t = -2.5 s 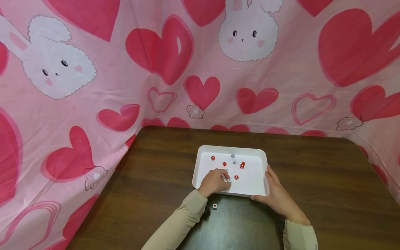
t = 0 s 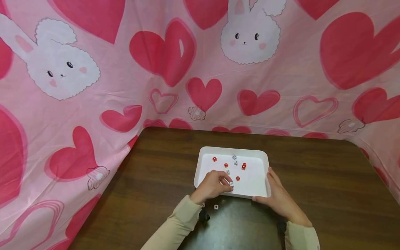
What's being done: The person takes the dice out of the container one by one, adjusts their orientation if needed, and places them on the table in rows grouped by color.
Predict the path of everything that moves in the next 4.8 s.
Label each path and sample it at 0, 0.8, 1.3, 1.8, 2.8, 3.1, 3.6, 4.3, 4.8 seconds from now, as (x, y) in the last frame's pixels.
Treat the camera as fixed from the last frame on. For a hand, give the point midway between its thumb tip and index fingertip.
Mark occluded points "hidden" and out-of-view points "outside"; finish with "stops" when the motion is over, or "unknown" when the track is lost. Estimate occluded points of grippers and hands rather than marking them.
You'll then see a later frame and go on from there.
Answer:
white die: (231, 184) (231, 187) (231, 192) (232, 199) (231, 206) stops
left hand: (233, 190) (234, 193) (233, 197) (232, 205) (231, 212) stops

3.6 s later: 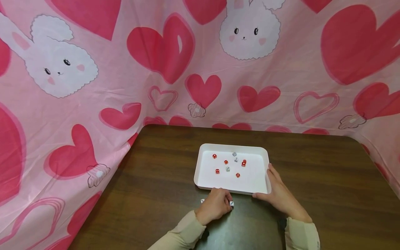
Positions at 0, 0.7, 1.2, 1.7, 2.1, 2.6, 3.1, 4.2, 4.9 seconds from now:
left hand: (231, 209) (229, 208) (229, 208) (229, 209) (228, 203) (219, 176) (223, 165) (228, 167) (227, 171)

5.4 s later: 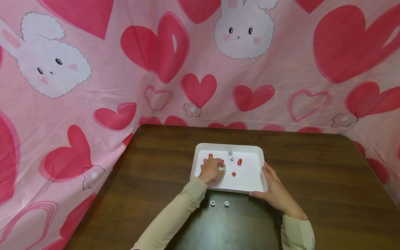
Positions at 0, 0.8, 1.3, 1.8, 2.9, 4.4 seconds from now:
white die: (223, 168) (223, 165) (225, 163) (223, 163) (225, 173) (233, 193)
left hand: (224, 173) (224, 167) (226, 166) (225, 166) (227, 177) (235, 198)

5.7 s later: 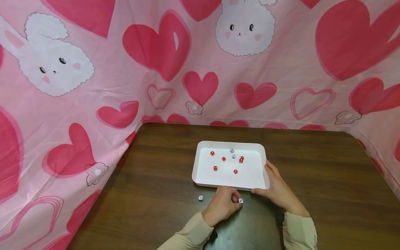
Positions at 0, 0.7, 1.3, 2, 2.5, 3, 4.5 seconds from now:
left hand: (242, 205) (240, 204) (240, 206) (239, 207) (238, 205) (229, 191) (236, 136)

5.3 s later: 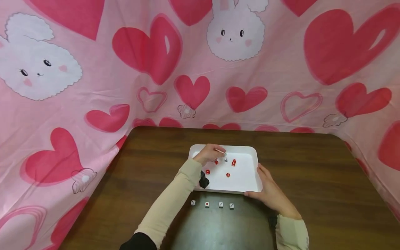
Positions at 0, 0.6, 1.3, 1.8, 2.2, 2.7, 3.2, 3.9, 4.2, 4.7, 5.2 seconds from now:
left hand: (226, 155) (226, 161) (227, 164) (227, 164) (227, 165) (226, 165) (225, 164) (225, 158) (226, 157) (225, 158) (225, 160)

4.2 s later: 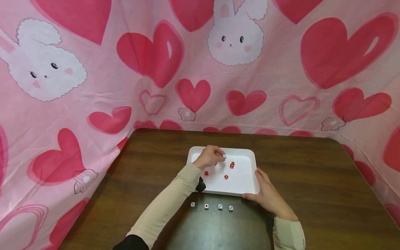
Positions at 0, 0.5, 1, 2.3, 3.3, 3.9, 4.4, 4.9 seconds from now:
white die: (224, 156) (223, 156) (223, 158) (228, 177) (233, 189) (235, 197) (239, 202) (241, 207)
left hand: (226, 159) (225, 159) (224, 162) (229, 181) (234, 194) (235, 202) (239, 208) (242, 212)

